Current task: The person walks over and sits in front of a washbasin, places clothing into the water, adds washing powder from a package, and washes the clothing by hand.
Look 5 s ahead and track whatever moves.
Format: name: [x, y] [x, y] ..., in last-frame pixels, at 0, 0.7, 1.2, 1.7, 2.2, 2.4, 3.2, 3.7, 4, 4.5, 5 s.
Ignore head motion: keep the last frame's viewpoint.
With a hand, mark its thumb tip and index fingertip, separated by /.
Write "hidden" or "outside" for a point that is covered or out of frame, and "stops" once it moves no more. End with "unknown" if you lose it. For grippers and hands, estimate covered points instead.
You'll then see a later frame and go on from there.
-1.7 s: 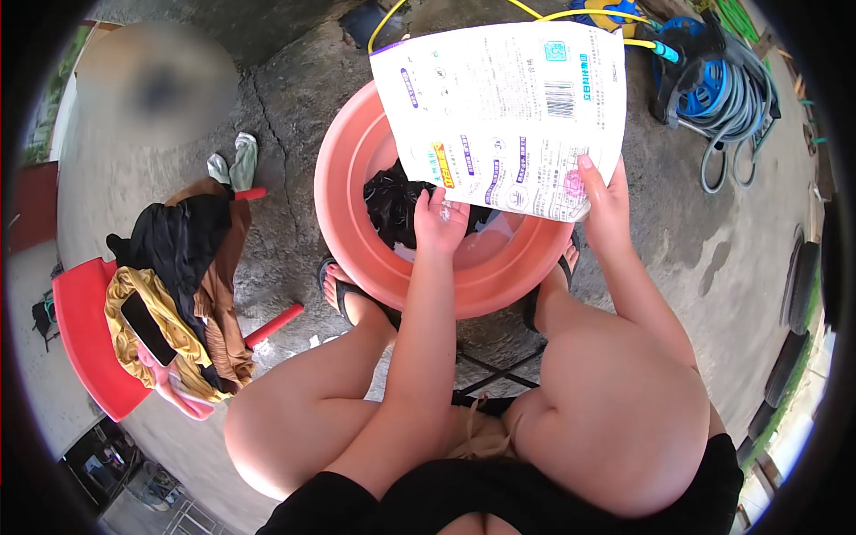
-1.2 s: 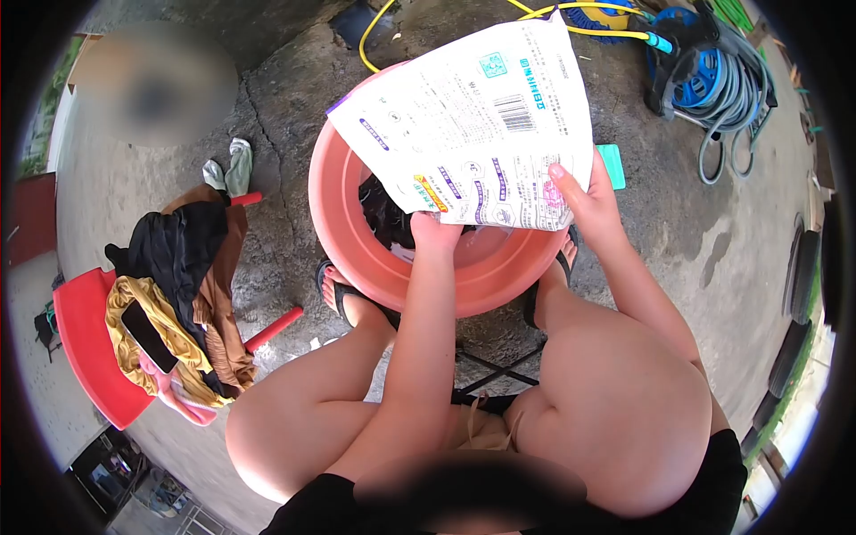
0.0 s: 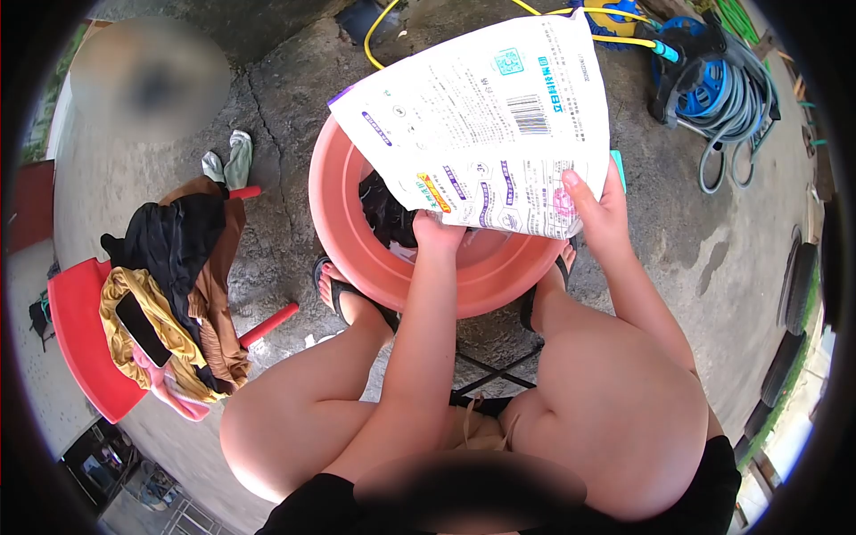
white washing powder bag: [488, 126] [487, 124] [489, 121] [489, 122] [481, 128] [483, 126] [506, 118] [523, 114] [548, 101] [559, 104] [674, 95]
left hand: [424, 186]/[443, 159] [426, 184]/[440, 158] [420, 184]/[440, 161] [419, 178]/[444, 154] [418, 179]/[442, 153] [419, 178]/[440, 151] [419, 187]/[433, 162] [386, 190]/[410, 175] [372, 185]/[402, 171] [393, 185]/[423, 178] [424, 185]/[429, 200]
right hand: [563, 175]/[568, 144] [564, 171]/[569, 140] [563, 173]/[569, 141] [568, 173]/[572, 142] [567, 170]/[571, 142] [570, 169]/[573, 142] [597, 153]/[593, 133] [626, 151]/[606, 140] [646, 145]/[625, 133] [646, 154]/[627, 143] [716, 174]/[706, 158]

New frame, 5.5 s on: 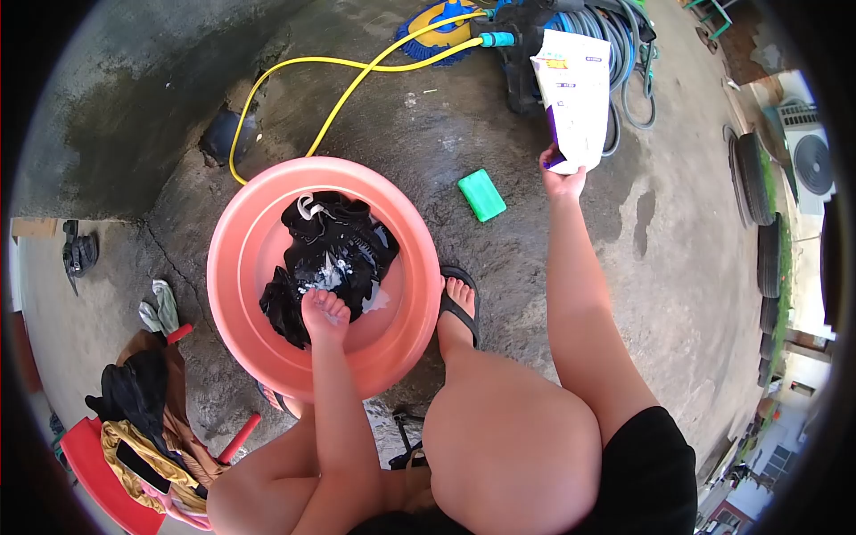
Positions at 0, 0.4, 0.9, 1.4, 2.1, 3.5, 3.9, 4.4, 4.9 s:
white washing powder bag: [575, 96] [563, 108] [543, 101] stops
left hand: [312, 288]/[319, 302] [313, 289]/[320, 299] [298, 304]/[314, 289] [280, 317]/[298, 295] [283, 323]/[300, 301] [361, 274]/[338, 249] [330, 275]/[298, 264] [320, 265]/[287, 256] [304, 271]/[281, 252]
right hand: [583, 159]/[568, 141] [550, 152]/[537, 160] [426, 190]/[422, 182] [340, 241]/[338, 230] [344, 307]/[327, 280] [381, 294]/[362, 279] [383, 295]/[372, 284] stops

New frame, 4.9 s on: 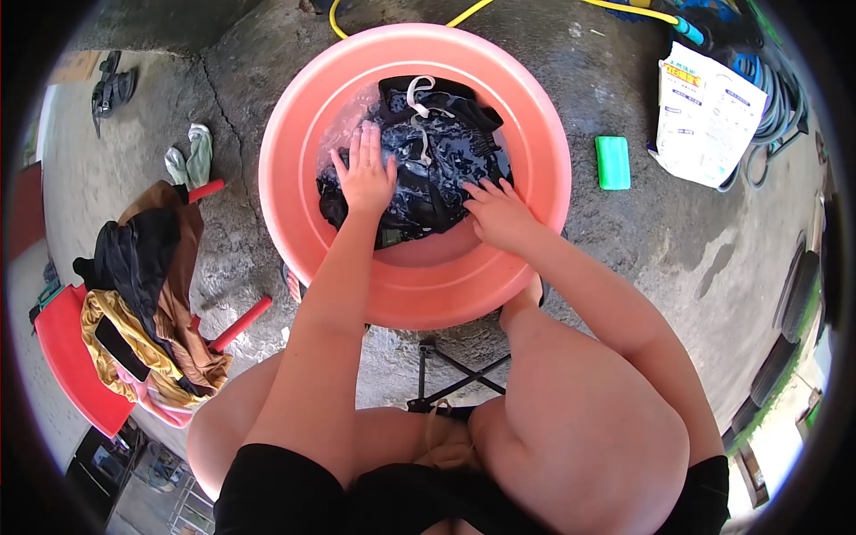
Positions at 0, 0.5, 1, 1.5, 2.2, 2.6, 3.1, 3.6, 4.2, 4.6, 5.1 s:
black drawstring shorts: [420, 158] [415, 160] [420, 163] [417, 166] [417, 166] [428, 178] [428, 164] [398, 155] [414, 148] [424, 150] [424, 159]
left hand: [391, 157]/[372, 126] [467, 189]/[444, 150] [407, 175]/[390, 152] [438, 198]/[414, 170] [410, 177]/[381, 163] [406, 153]/[429, 172] [361, 126]/[378, 125] [408, 157]/[412, 129] [385, 133]/[411, 128] [393, 143]/[409, 134] [360, 160]/[365, 146]
right hand: [482, 221]/[470, 207] [483, 221]/[477, 209] [479, 199]/[474, 190] [453, 176]/[449, 166] [436, 176]/[442, 136] [427, 223]/[424, 150] [411, 183]/[417, 144] [383, 210]/[381, 150] [377, 180]/[417, 131] [418, 153]/[421, 143] [462, 145]/[462, 155]

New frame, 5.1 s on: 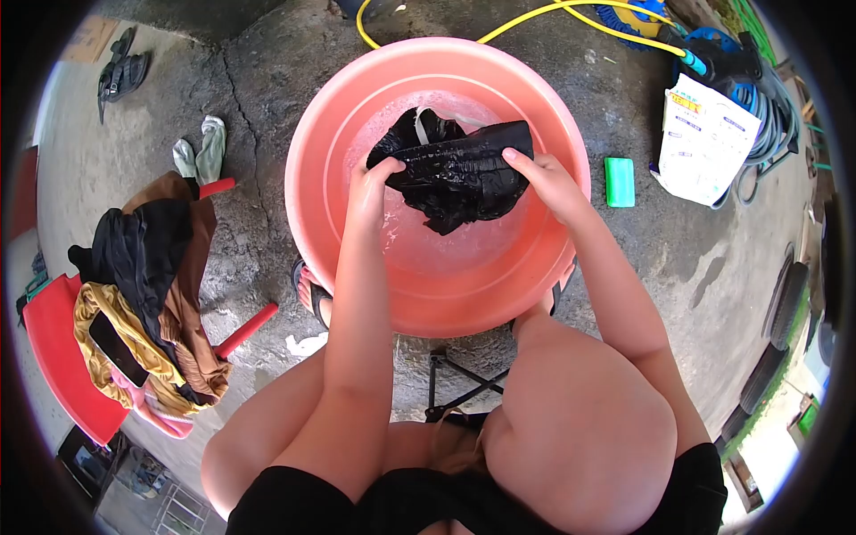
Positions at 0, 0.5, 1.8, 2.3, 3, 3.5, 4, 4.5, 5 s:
black drawstring shorts: [452, 170] [446, 196] [444, 240] [451, 368] [458, 325] [443, 225] [431, 186] [428, 185] [415, 190]
left hand: [398, 166]/[402, 152] [390, 194]/[379, 184] [332, 227]/[328, 215] [169, 308]/[167, 290] [170, 281]/[179, 265] [422, 248]/[413, 232] [419, 167]/[403, 140] [414, 159]/[399, 152] [359, 158]/[373, 161]
right hand: [504, 159]/[497, 168] [507, 225]/[522, 207] [579, 207]/[577, 198] [740, 285]/[747, 274] [707, 241]/[724, 250] [485, 235]/[491, 210] [424, 163]/[419, 120] [419, 149]/[429, 133] [407, 130]/[417, 139]

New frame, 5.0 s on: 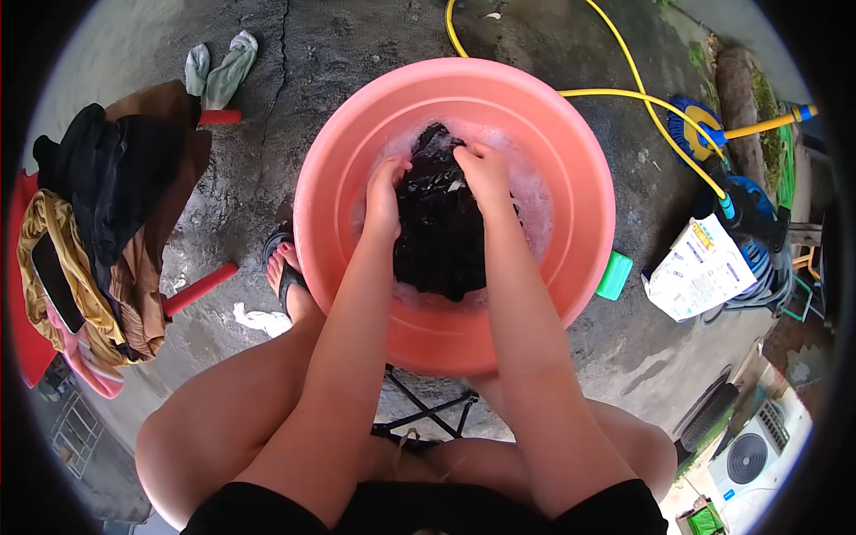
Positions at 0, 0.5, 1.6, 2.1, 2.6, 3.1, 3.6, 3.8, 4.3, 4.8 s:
black drawstring shorts: [439, 217] [452, 214] [442, 222] [450, 204] [457, 262] [437, 306] [442, 328] [448, 313] [425, 285] [425, 319]
left hand: [396, 159]/[408, 168] [366, 125]/[375, 137] [438, 173]/[431, 143] [437, 143]/[425, 146] [425, 199]/[442, 212] [426, 236]/[451, 238] [449, 252]/[473, 238] [427, 244]/[438, 237] [410, 271]/[383, 244] [396, 286]/[417, 283]
right hand: [457, 152]/[461, 164] [565, 206]/[568, 204] [460, 172]/[476, 157] [478, 151]/[482, 157] [525, 261]/[511, 247] [500, 311]/[542, 291] [434, 377]/[515, 318] [464, 335]/[500, 305] [456, 263]/[447, 251] [425, 346]/[442, 302]

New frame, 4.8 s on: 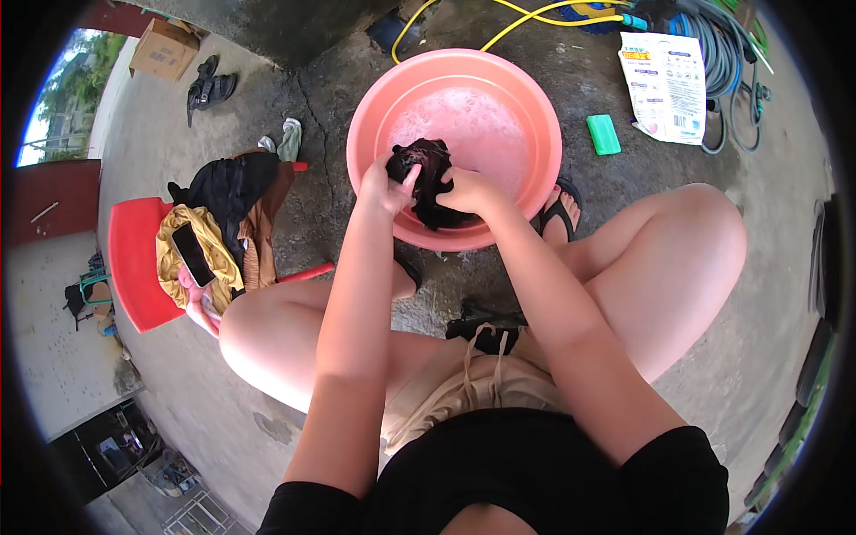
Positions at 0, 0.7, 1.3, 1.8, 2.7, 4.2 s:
black drawstring shorts: [428, 181] [442, 181] [436, 178] [434, 183] [443, 183] [435, 147]
left hand: [390, 152]/[403, 150] [409, 196]/[384, 173] [369, 182]/[366, 171] [339, 171]/[340, 154] [340, 197]/[352, 193] [376, 116]/[384, 123]
right hand: [440, 203]/[448, 181] [462, 153]/[460, 144] [471, 141]/[475, 129] [538, 136]/[535, 119] [547, 131]/[537, 118] [495, 87]/[482, 77]

